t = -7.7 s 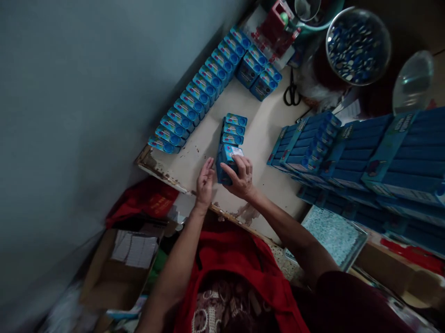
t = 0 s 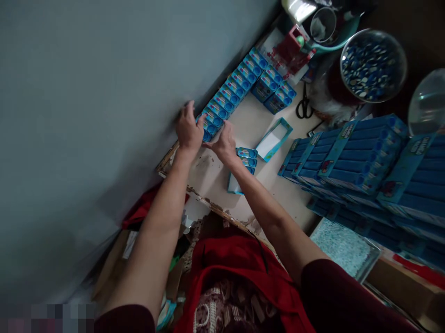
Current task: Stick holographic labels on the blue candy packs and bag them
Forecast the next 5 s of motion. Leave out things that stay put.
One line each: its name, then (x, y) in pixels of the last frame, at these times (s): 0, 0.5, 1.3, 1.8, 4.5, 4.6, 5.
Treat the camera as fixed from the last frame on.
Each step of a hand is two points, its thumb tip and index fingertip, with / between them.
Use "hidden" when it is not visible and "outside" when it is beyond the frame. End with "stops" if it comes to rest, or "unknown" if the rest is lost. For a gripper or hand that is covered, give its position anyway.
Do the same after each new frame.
teal cardboard display tray: (238, 181) (238, 181) (252, 189) (264, 187) hidden hidden hidden
teal cardboard display tray: hidden hidden hidden hidden outside outside (422, 237)
bunch of three blue candy packs: (210, 127) (202, 121) (238, 187) (237, 183) hidden hidden hidden
left hand: (205, 115)/(197, 107) (204, 117)/(202, 112) (241, 204)/(234, 186) (239, 198)/(230, 178) (227, 198)/(235, 178) unknown
right hand: (201, 139)/(221, 117) (200, 133)/(210, 113) (238, 198)/(240, 183) (240, 195)/(241, 176) (413, 236)/(426, 238) (419, 242)/(431, 247) unknown

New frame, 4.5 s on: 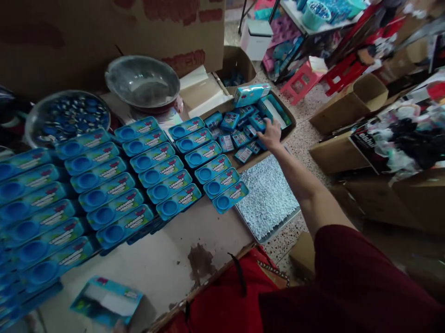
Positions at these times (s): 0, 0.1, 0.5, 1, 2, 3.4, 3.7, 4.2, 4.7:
teal cardboard display tray: (108, 302) (108, 302) (108, 302) (111, 299) (87, 324) (91, 321) (89, 322) (79, 322) (75, 327)
teal cardboard display tray: (275, 113) (273, 111) (233, 159) (119, 295) (107, 275) stops
bunch of three blue candy packs: (27, 288) (27, 288) (27, 288) (27, 288) (32, 293) (48, 329) (55, 326) outside outside
right hand: (261, 132)/(267, 122) (271, 127)/(278, 119) unknown

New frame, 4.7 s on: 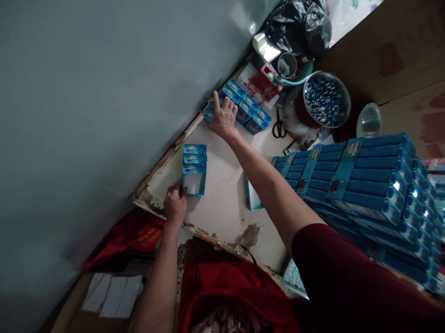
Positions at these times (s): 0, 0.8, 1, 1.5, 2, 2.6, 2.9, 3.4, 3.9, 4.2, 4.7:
teal cardboard display tray: (254, 193) (254, 193) (254, 193) (254, 193) (254, 193) (247, 181) (224, 163) (222, 163) stops
bunch of three blue candy packs: (215, 110) (196, 191) (197, 190) (193, 185) (194, 182) (198, 182) (199, 183) (193, 183) stops
pair of blue candy packs: (258, 121) (258, 121) (258, 121) (258, 121) (258, 121) (258, 121) (258, 121) (258, 137) (224, 142) stops
pair of blue candy packs: (245, 109) (245, 109) (245, 109) (245, 109) (245, 109) (245, 109) (245, 109) (245, 109) (245, 109) (245, 109) (243, 164)
left hand: (186, 188)/(183, 182) (180, 205)/(175, 186) (191, 209)/(182, 188) (197, 191)/(183, 177) (186, 176)/(167, 159) (208, 164)/(192, 143) (212, 161)/(202, 142) (220, 174)/(223, 164) (218, 183)/(224, 181) (224, 186)/(226, 180) (224, 195)/(227, 186)
right hand: (205, 116)/(215, 93) (199, 204)/(187, 193) (202, 200)/(187, 191) (195, 191)/(178, 176) (237, 170)/(241, 157) (237, 178)/(237, 166) (235, 139)/(238, 128) (251, 142)/(259, 131) (222, 154)/(215, 136) (230, 117)/(244, 95) (242, 171)/(242, 152)

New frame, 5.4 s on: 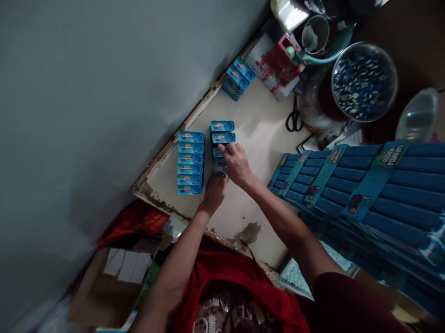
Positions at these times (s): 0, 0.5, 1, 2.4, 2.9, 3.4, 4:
teal cardboard display tray: (222, 155) (223, 157) (222, 158) (221, 152) (242, 171) (258, 114) (236, 217)
pair of blue candy packs: (223, 132) (223, 132) (223, 132) (219, 129) (265, 170) (271, 95) (245, 196)
pair of blue candy packs: (222, 156) (222, 152) (222, 152) (222, 146) (245, 168) (259, 112) (239, 215)
pair of blue candy packs: (238, 79) (235, 79) (231, 180) (225, 166) (225, 169) (250, 129) (234, 234)
left hand: (223, 181)/(227, 177) (222, 187)/(228, 182) (218, 195)/(218, 185) (230, 181)/(208, 172) unknown
right hand: (227, 162)/(217, 145) (232, 79)/(251, 56) (235, 192)/(234, 170) (210, 116)/(212, 106) (269, 164)/(268, 158) (254, 130)/(248, 130) (183, 124)/(197, 141)

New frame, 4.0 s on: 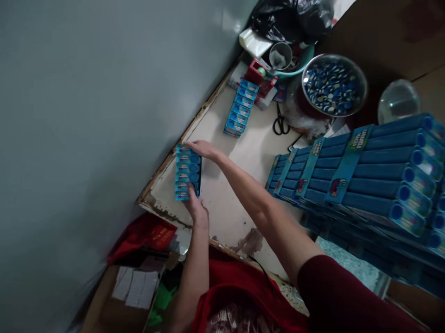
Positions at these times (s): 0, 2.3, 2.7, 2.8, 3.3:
teal cardboard display tray: (191, 174) (245, 254) (267, 238) (268, 233) (267, 235)
bunch of three blue candy packs: (185, 159) (261, 235) (280, 227) (280, 222) (282, 226)
bunch of three blue candy packs: (184, 187) (244, 275) (264, 251) (265, 247) (263, 247)
right hand: (177, 138)/(190, 151) (276, 266)/(257, 230) (287, 240)/(275, 226) (285, 239)/(275, 226) (295, 289)/(286, 280)

